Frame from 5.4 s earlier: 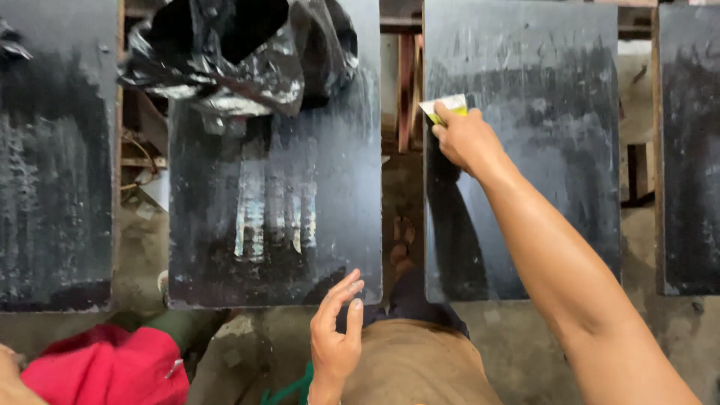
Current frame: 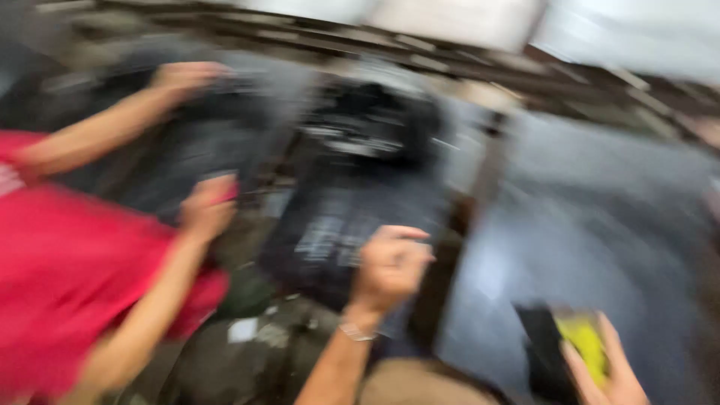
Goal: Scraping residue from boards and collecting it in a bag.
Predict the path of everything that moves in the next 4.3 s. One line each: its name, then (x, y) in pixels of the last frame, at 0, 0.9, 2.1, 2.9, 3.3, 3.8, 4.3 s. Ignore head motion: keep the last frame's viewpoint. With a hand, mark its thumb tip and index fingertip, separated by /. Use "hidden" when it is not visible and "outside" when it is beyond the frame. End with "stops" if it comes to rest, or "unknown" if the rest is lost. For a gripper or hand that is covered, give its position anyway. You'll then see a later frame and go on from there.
yellow-handled scraper: (579, 343) (667, 308) (583, 131) (533, 233) (490, 240) (438, 197) (437, 185)
black plastic bag: (371, 119) (371, 119) (371, 119) (371, 119) (371, 119) (365, 81) (362, 54)
left hand: (422, 248)/(429, 261) (467, 303)/(474, 309) (448, 220)/(458, 223) (503, 207)/(500, 217) (420, 220)/(422, 224) (337, 93)/(348, 91) (343, 84)/(346, 85)
right hand: (579, 359)/(615, 326) (656, 328)/(659, 303) (578, 153)/(557, 142) (523, 257)/(510, 222) (486, 259)/(487, 223) (432, 202)/(447, 172) (408, 198)/(455, 165)

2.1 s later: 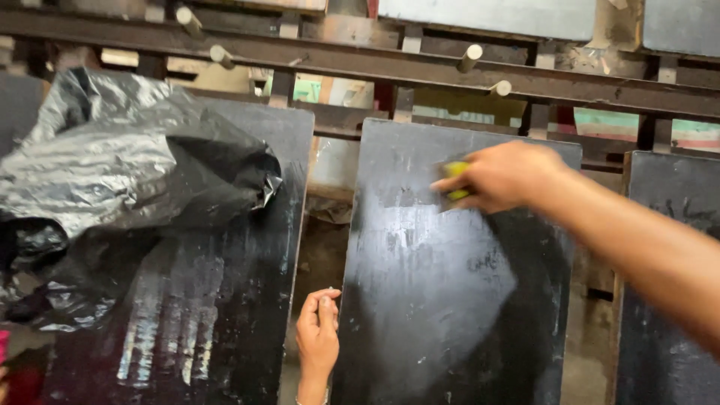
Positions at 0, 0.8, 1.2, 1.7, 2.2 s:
yellow-handled scraper: (452, 183) (409, 353) (365, 362) (283, 347) (278, 331)
black plastic bag: (129, 180) (129, 180) (129, 180) (137, 177) (107, 140)
left hand: (326, 301)/(339, 298) (369, 338)/(369, 345) (260, 398)/(267, 395) (89, 211)/(115, 198) (92, 198)/(102, 194)
right hand: (450, 215)/(429, 193) (404, 376)/(382, 346) (365, 383)/(358, 344) (275, 361)/(289, 310) (241, 361)/(300, 294)

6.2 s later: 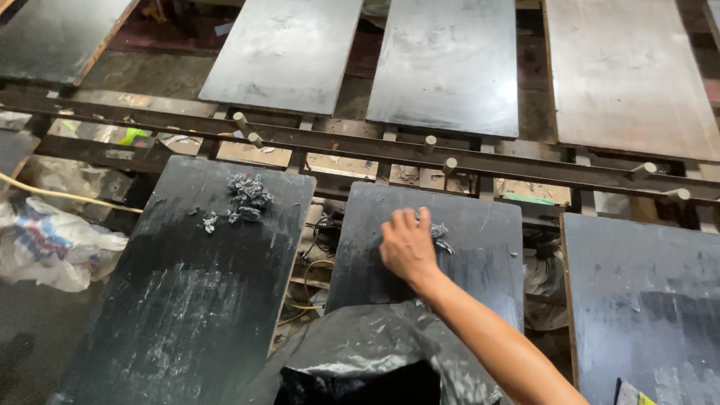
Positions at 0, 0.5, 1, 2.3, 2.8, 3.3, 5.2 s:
black plastic bag: hidden hidden outside hidden hidden (430, 328) hidden
clump of dark scraped residue: (435, 235) (414, 225) (476, 238) hidden hidden hidden hidden
clump of dark scraped residue: (246, 195) (246, 195) (246, 195) (246, 195) (246, 195) (246, 195) (261, 207)
right hand: (390, 242)/(393, 234) (399, 239)/(410, 231) (480, 209)/(474, 223) (417, 214)/(407, 211) (457, 305)/(450, 299) outside (220, 222)/(226, 215)

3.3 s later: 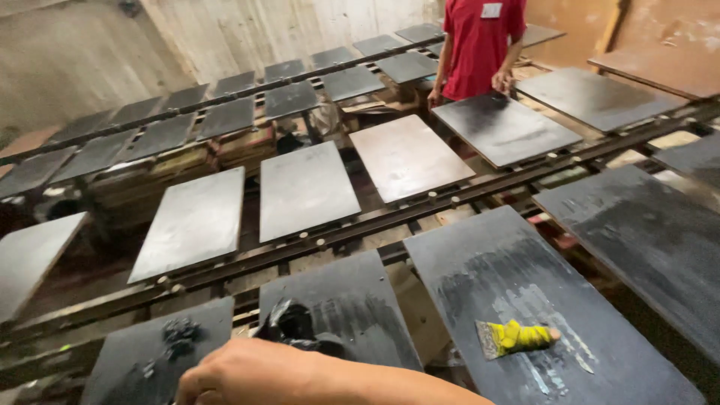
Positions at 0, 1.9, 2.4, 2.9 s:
black plastic bag: (290, 325) hidden hidden outside
clump of dark scraped residue: (179, 336) (197, 343) (199, 337) (218, 313)
right hand: outside (156, 377)/(160, 367) (180, 351)/(183, 348) (202, 316)/(213, 314)

